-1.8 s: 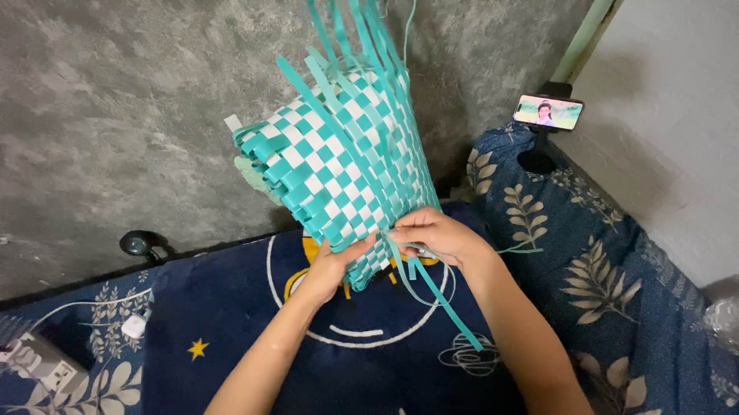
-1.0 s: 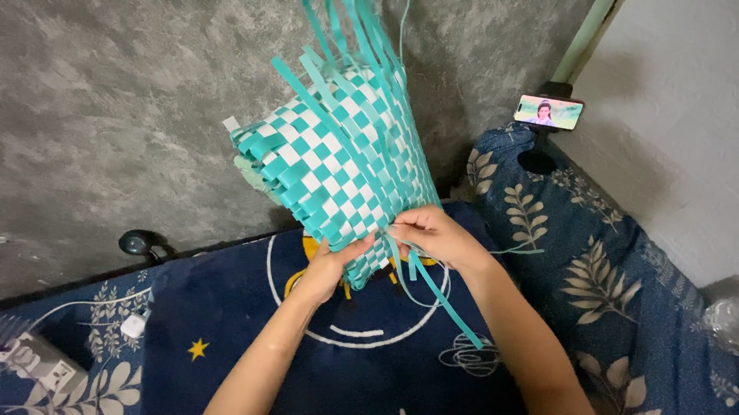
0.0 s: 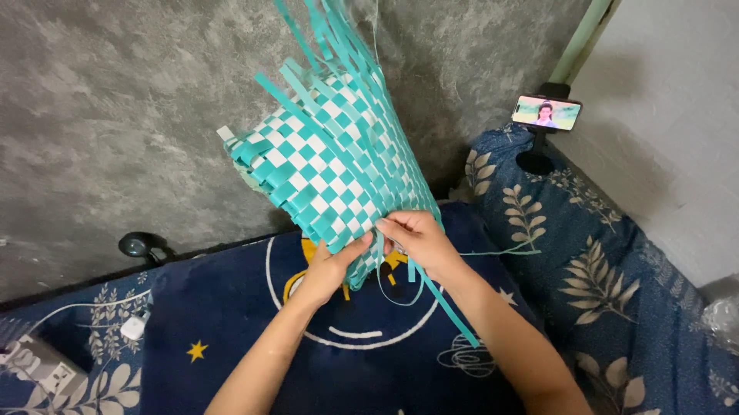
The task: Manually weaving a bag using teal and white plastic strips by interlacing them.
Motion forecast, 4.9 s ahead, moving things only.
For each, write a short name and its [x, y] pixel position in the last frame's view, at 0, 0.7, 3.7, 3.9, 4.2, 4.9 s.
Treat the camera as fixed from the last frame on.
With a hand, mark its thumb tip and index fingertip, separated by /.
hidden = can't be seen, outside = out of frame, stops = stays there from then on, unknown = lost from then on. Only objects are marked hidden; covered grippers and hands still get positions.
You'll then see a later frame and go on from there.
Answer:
teal and white woven bag: [337, 173] [337, 169] [355, 177] stops
light teal plastic strip: [380, 267] [383, 301] [350, 134] [350, 134] [350, 134] [283, 253]
left hand: [369, 235]/[354, 202] [365, 238]/[354, 204] [370, 257]/[370, 226] [370, 259]/[370, 228] [372, 259]/[372, 228] [375, 269]/[381, 232]

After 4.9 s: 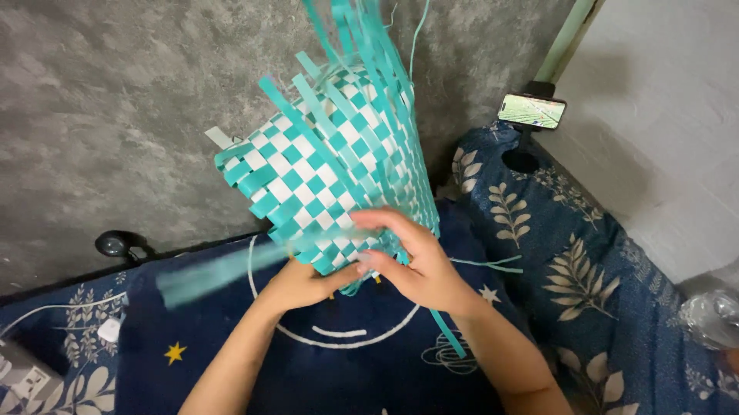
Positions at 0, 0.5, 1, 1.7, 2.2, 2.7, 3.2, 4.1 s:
light teal plastic strip: [268, 254] [441, 217] [379, 234] [374, 242] [376, 242] [374, 242] [380, 229] [374, 267]
left hand: [363, 269]/[369, 231] [350, 250]/[346, 208] [352, 259]/[349, 214] [362, 254]/[354, 211] [366, 260]/[359, 217] [363, 252]/[351, 210] [349, 233]/[328, 203] [358, 230]/[329, 195]
right hand: [365, 252]/[356, 213] [484, 195]/[473, 193] [391, 235]/[384, 236] [386, 242]/[378, 254] [385, 240]/[382, 255] [383, 242]/[383, 255] [383, 233]/[384, 245] [370, 225]/[368, 240]

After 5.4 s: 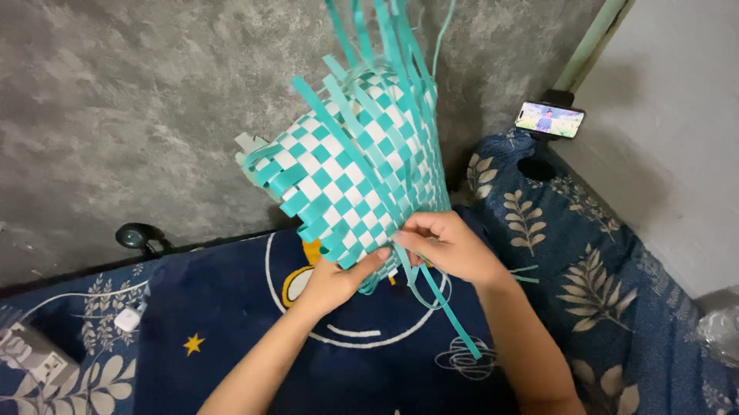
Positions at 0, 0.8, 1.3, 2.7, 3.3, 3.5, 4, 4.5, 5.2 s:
teal and white woven bag: [356, 179] [380, 182] [386, 180] [421, 186] [395, 188] [381, 179] [377, 182] stops
light teal plastic strip: [408, 271] [429, 286] [430, 277] [522, 277] [436, 277] [420, 266] [405, 250] [418, 262] [425, 267]
left hand: [381, 252]/[375, 213] [399, 262]/[411, 239] [402, 268]/[411, 256] [413, 283]/[420, 263] [405, 295]/[409, 247] [391, 289]/[387, 222] [379, 260]/[360, 215] [380, 250]/[362, 210] [382, 252]/[366, 212]
right hand: [398, 233]/[403, 253] [409, 251]/[414, 249] [433, 241]/[445, 245] [690, 316]/[672, 293] [426, 249]/[426, 256] [406, 242]/[403, 257] [405, 246]/[399, 263] [401, 243]/[395, 258] [401, 247]/[402, 264]

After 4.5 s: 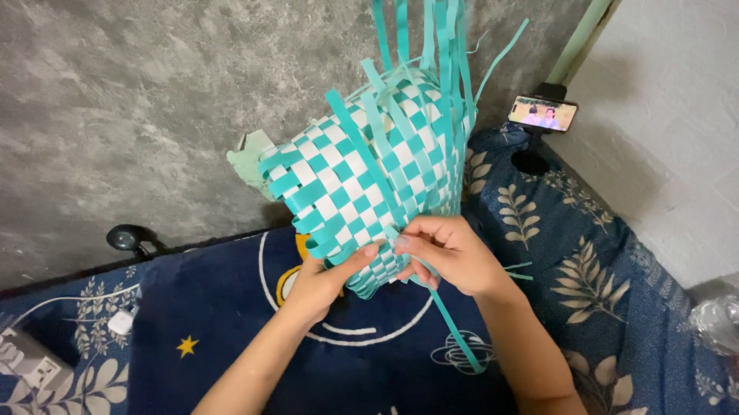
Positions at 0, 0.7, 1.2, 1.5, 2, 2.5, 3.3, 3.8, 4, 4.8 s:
light teal plastic strip: [416, 259] [423, 265] [425, 265] [425, 264] [425, 265] [425, 265] [427, 262] [432, 262] [432, 262] [402, 243]
right hand: [398, 241]/[393, 256] [398, 245]/[399, 262] [399, 245]/[402, 263] [400, 244]/[402, 263] [401, 245]/[402, 264] [401, 244]/[403, 265] [404, 244]/[410, 266] stops

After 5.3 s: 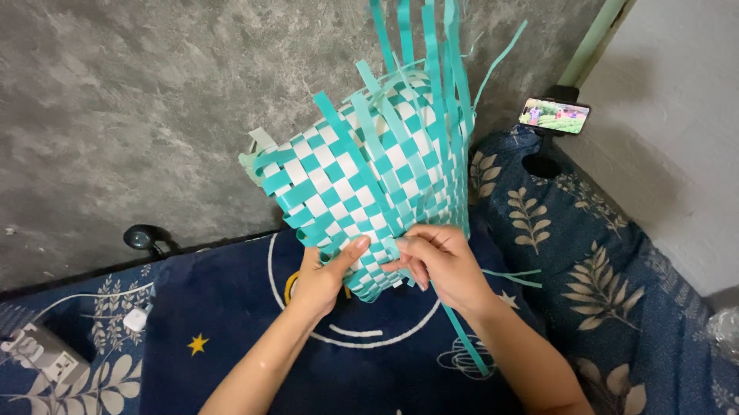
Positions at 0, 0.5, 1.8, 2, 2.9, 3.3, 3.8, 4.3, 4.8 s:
teal and white woven bag: [367, 184] [360, 185] [374, 182] [380, 183] [380, 182] [384, 184] [389, 187] [419, 197] [404, 192]
light teal plastic strip: [393, 247] [386, 237] [419, 270] [421, 269] [411, 265] [414, 252] [423, 272] [534, 288] [471, 266]
left hand: [365, 239]/[350, 204] [361, 239]/[367, 242] [384, 256]/[386, 233] [390, 262]/[392, 238] [390, 264]/[392, 239] [396, 265]/[397, 247] [397, 274]/[401, 269] [414, 288]/[415, 275] [408, 284]/[413, 271]
right hand: [393, 240]/[398, 265] [387, 232]/[387, 254] [415, 255]/[423, 275] [416, 243]/[423, 266] [409, 247]/[433, 275] [411, 247]/[413, 236] [428, 258]/[422, 259] [614, 284]/[619, 306] [564, 294]/[573, 291]

